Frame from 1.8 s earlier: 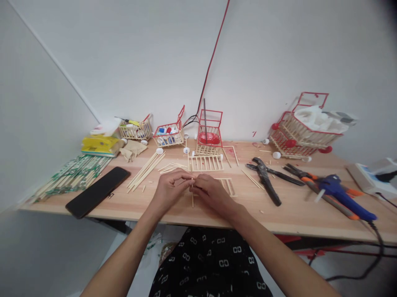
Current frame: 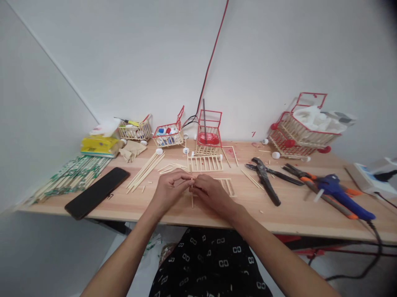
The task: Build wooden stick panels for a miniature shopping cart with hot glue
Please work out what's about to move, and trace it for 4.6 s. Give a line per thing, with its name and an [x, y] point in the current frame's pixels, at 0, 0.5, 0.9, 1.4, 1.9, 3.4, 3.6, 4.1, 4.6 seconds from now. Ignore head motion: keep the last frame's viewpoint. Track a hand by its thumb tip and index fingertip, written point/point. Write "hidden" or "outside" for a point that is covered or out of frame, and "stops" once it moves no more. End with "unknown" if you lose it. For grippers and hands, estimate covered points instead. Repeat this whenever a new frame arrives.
right hand: [191, 188]/[193, 193] [191, 188]/[193, 193] [191, 188]/[192, 193] [190, 189]/[193, 194] [191, 188]/[193, 193] [196, 184]/[193, 187] [207, 173]/[202, 175] [207, 173]/[202, 174] [200, 188]/[195, 172]

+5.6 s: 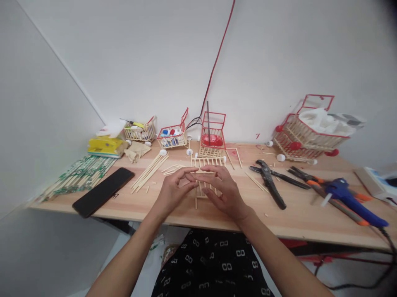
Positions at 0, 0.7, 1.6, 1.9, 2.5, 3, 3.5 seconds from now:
left hand: [198, 183]/[198, 169] [199, 185]/[199, 181] [199, 187]/[202, 188] stops

